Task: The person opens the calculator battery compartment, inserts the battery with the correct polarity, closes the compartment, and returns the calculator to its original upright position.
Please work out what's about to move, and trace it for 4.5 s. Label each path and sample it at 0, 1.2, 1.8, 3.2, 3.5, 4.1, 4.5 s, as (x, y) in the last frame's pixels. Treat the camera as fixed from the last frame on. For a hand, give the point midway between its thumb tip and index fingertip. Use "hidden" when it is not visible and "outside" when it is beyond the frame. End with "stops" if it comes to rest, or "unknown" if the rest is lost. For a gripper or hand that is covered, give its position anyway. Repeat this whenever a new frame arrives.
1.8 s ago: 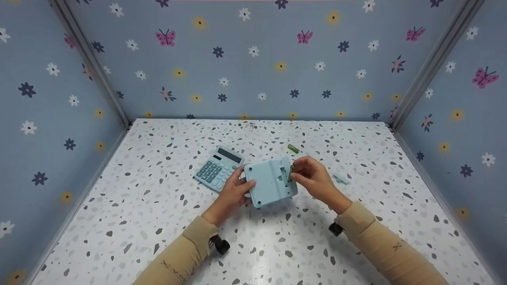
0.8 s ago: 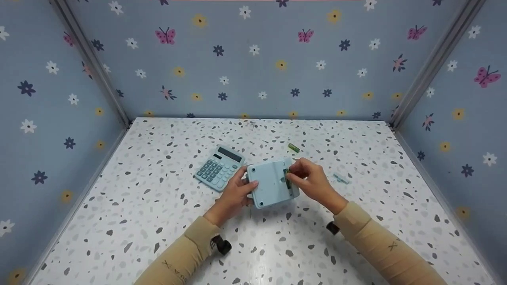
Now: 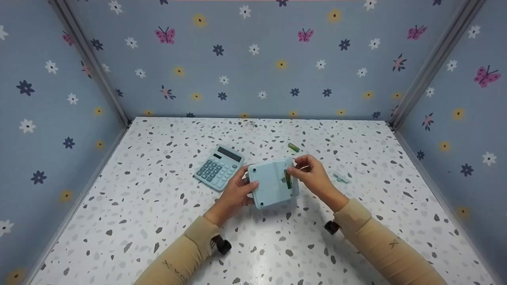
right hand: (286, 162) (284, 165) (285, 167) (285, 167) (290, 164) (297, 161) (302, 162)

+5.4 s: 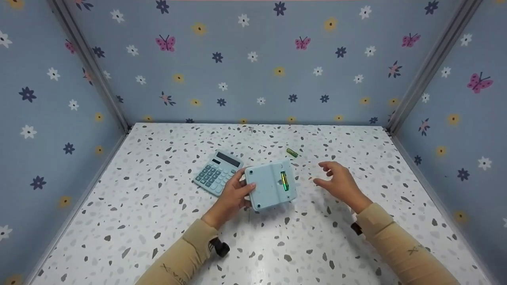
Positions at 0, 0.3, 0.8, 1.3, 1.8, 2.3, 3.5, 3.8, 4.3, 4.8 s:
light blue battery cover: (338, 182) (338, 182) (338, 182) (338, 182) (337, 180) (337, 180) (333, 178) (333, 176) (331, 173) (328, 172)
right hand: (311, 169) (315, 168) (322, 169) (328, 170) (331, 175) (331, 178) (328, 175) (326, 172) (323, 169) (320, 167)

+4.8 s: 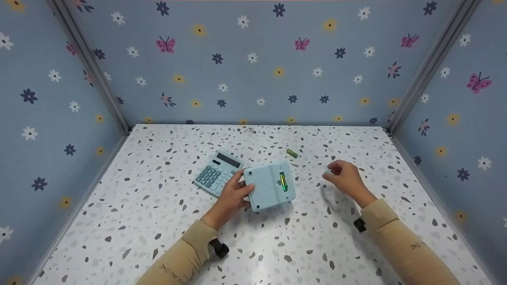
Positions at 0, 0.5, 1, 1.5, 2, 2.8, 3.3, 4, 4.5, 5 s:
light blue battery cover: (328, 173) (326, 174) (321, 176) (315, 177) (311, 176) (301, 178) (296, 178) (290, 179) stops
right hand: (320, 168) (318, 169) (312, 171) (307, 172) (302, 173) (293, 175) (288, 175) (281, 177) stops

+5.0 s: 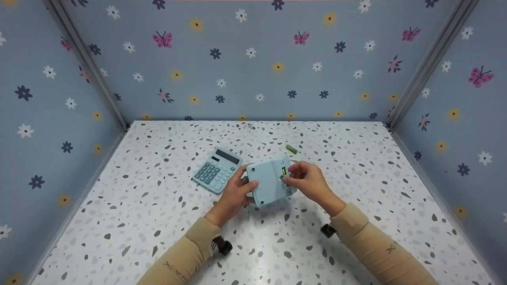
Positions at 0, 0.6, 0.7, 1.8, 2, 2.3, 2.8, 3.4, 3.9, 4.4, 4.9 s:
left hand: (252, 169) (253, 170) (253, 170) (251, 169) (251, 169) (251, 170) (253, 171) (254, 171) (257, 172) (262, 178) (267, 183)
right hand: (280, 172) (280, 175) (279, 175) (281, 165) (281, 165) (281, 166) (282, 167) (282, 168) (284, 168) (287, 165) (290, 166)

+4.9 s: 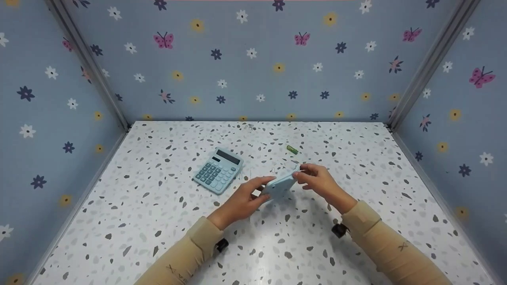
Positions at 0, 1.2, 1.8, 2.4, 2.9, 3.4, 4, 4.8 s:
light blue calculator: (280, 184) (281, 180) (282, 181) (283, 181) (284, 182) (285, 183) (288, 182) (295, 177)
left hand: (268, 183) (275, 194) (273, 192) (262, 179) (263, 184) (265, 186) (267, 187) (276, 183)
right hand: (290, 166) (292, 164) (295, 163) (297, 162) (297, 162) (298, 162) (299, 162) (305, 156)

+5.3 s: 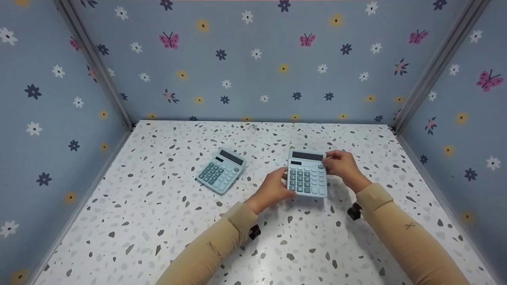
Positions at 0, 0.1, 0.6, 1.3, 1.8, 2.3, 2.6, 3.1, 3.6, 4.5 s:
light blue calculator: (307, 173) (309, 173) (315, 174) (316, 181) (316, 185) stops
left hand: (288, 178) (290, 178) (300, 182) (302, 190) (301, 195) (302, 192) (293, 181) (279, 169) (265, 166) (240, 168)
right hand: (317, 154) (319, 153) (323, 154) (324, 161) (324, 165) (324, 162) (324, 154) (317, 146) (305, 144) (285, 155)

